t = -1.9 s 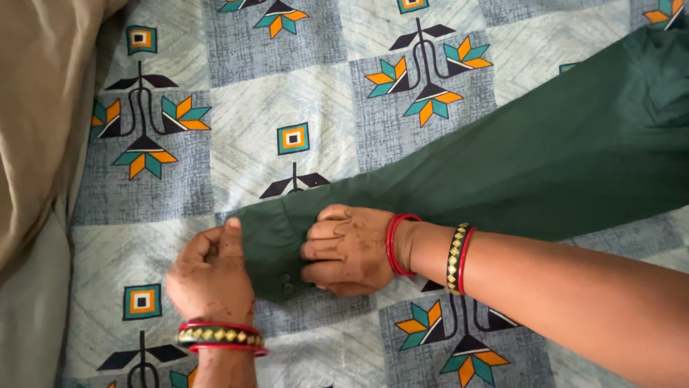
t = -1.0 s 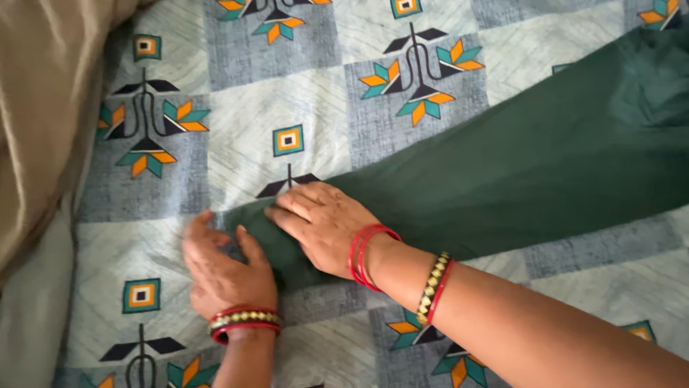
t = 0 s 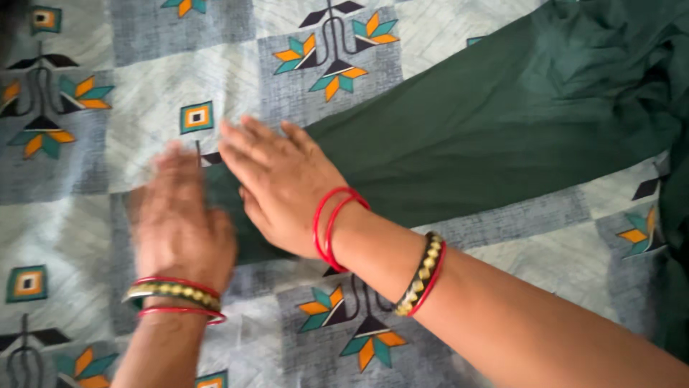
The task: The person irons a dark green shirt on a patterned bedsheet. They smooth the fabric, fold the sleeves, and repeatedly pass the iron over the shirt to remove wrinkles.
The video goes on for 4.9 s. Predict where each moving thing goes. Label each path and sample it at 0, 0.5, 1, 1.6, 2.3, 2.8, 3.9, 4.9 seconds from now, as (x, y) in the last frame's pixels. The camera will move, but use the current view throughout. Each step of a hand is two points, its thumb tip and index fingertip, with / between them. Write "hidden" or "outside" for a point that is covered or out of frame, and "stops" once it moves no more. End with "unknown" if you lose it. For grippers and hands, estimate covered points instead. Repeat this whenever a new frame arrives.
left hand: (215, 207)/(190, 151) (281, 198)/(232, 140) (307, 195)/(275, 139) (501, 114)/(478, 54) (496, 119)/(482, 45) (497, 106)/(484, 42) outside outside
right hand: (242, 207)/(232, 152) (335, 148)/(348, 82) (441, 126)/(469, 54) (514, 71)/(537, 16) (484, 71)/(524, 8) (533, 134)/(552, 64) outside outside

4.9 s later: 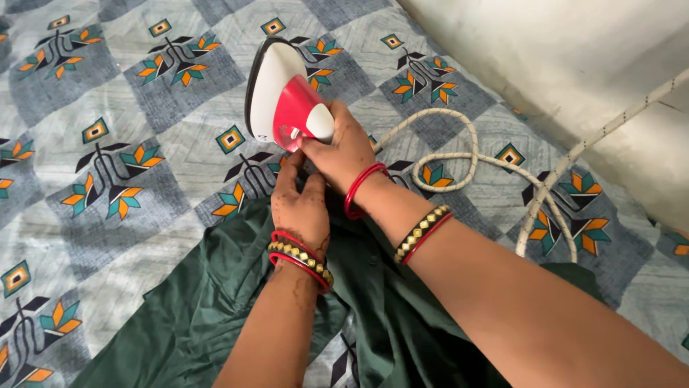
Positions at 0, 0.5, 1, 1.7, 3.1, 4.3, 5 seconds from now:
red and white corded iron: (285, 99) (289, 15) outside outside (147, 378) (136, 381) outside
left hand: (318, 172)/(303, 146) (233, 215)/(231, 189) (144, 371)/(140, 342) (145, 385)/(128, 337) (148, 373)/(127, 325) outside/(98, 341) outside/(60, 354)
right hand: (301, 138)/(318, 114) (323, 8)/(323, 1) (19, 209)/(35, 104) (133, 377)/(163, 327) (145, 284)/(174, 259) (137, 297)/(162, 264) (106, 370)/(117, 339)

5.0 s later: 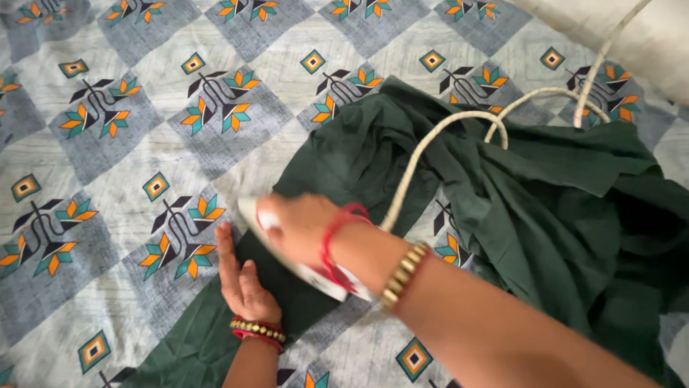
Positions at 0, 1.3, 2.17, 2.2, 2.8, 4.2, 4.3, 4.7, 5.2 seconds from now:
dark green shirt: (458, 178) (458, 178) (437, 177) (436, 177) (457, 184) stops
red and white corded iron: (307, 253) (475, 270) (446, 233) (437, 231) (410, 230) (323, 236) (303, 229) (409, 260) (339, 232)
left hand: (246, 266)/(219, 231) (263, 235)/(256, 213) (297, 155)/(291, 157) (297, 155)/(291, 158) (247, 222)/(241, 192) (270, 258)/(236, 233) (272, 259)/(237, 234) (270, 260)/(236, 234) (274, 264)/(244, 236)
right hand: (269, 228)/(265, 212) (448, 272)/(404, 246) (426, 220)/(400, 201) (418, 218)/(392, 199) (405, 214)/(379, 176) (299, 214)/(298, 194) (278, 204)/(278, 187) (386, 252)/(373, 228) (317, 206)/(308, 183)

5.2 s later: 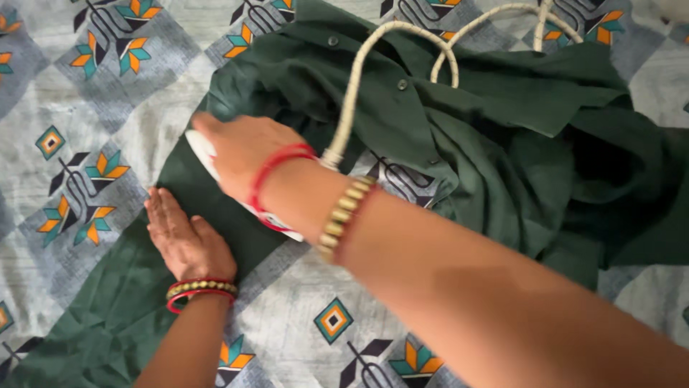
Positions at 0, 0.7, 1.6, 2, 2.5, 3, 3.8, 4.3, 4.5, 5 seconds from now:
red and white corded iron: (248, 185) (262, 185) (248, 230) (232, 196) (206, 179) (201, 176) (208, 198) (237, 181) (219, 207) (247, 187)
left hand: (198, 217)/(161, 187) (190, 226)/(159, 190) (170, 242)/(147, 209) (170, 246)/(134, 214) (159, 244)/(119, 211) (152, 244)/(113, 209) (118, 255)/(101, 218) (97, 271)/(78, 232) (93, 273)/(75, 234) (98, 280)/(73, 239)
right hand: (216, 157)/(208, 131) (208, 141)/(212, 133) (205, 210)/(203, 186) (193, 145)/(192, 113) (161, 118)/(173, 100) (166, 120)/(185, 102) (170, 160)/(175, 138) (196, 135)/(201, 117) (169, 169)/(175, 148) (209, 146)/(204, 117)

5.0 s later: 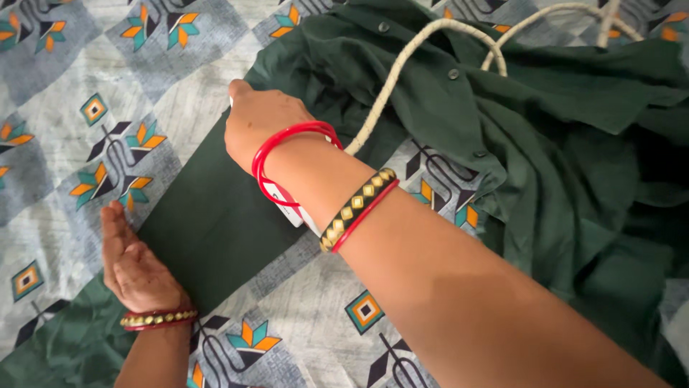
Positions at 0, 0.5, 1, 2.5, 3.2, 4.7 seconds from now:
dark green shirt: (452, 124) (452, 124) (452, 124) (384, 105) (337, 93) (316, 93)
red and white corded iron: (280, 167) (262, 255) (436, 181) (221, 254) (227, 248) (197, 287)
left hand: (129, 249)/(107, 208) (36, 239)/(46, 206) (307, 140)/(271, 104) (43, 334)/(15, 359) (22, 338)/(33, 365) (68, 359)/outside
right hand: (246, 121)/(242, 93) (213, 273)/(202, 253) (398, 159)/(381, 145) (199, 276)/(190, 242) (208, 269)/(195, 232) (151, 307)/(130, 297)

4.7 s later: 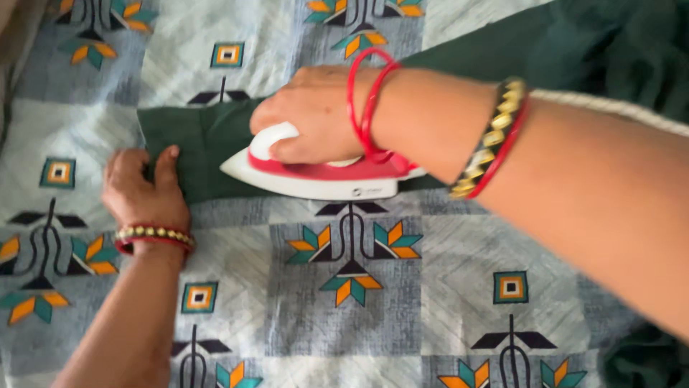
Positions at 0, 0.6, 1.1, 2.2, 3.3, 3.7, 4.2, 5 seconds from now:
dark green shirt: (527, 59) (432, 83) (407, 88) (418, 59) (390, 80) (383, 85) (393, 95) (466, 109)
red and white corded iron: (318, 167) (294, 170) (285, 177) (284, 167) (233, 143) (229, 151) (223, 156) (253, 135)
left hand: (171, 153)/(151, 169) (176, 140)/(166, 142) (176, 143)/(167, 146) (172, 149)/(163, 152) (152, 134)/(135, 142) (143, 131)/(130, 138) (142, 131)/(129, 138) (148, 133)/(132, 135)
right hand: (279, 157)/(262, 136) (254, 155)/(242, 130) (246, 167)/(241, 141) (254, 168)/(240, 141) (186, 113)/(202, 96) (188, 130)/(206, 119) (173, 147)/(198, 135) (188, 118)/(207, 107)

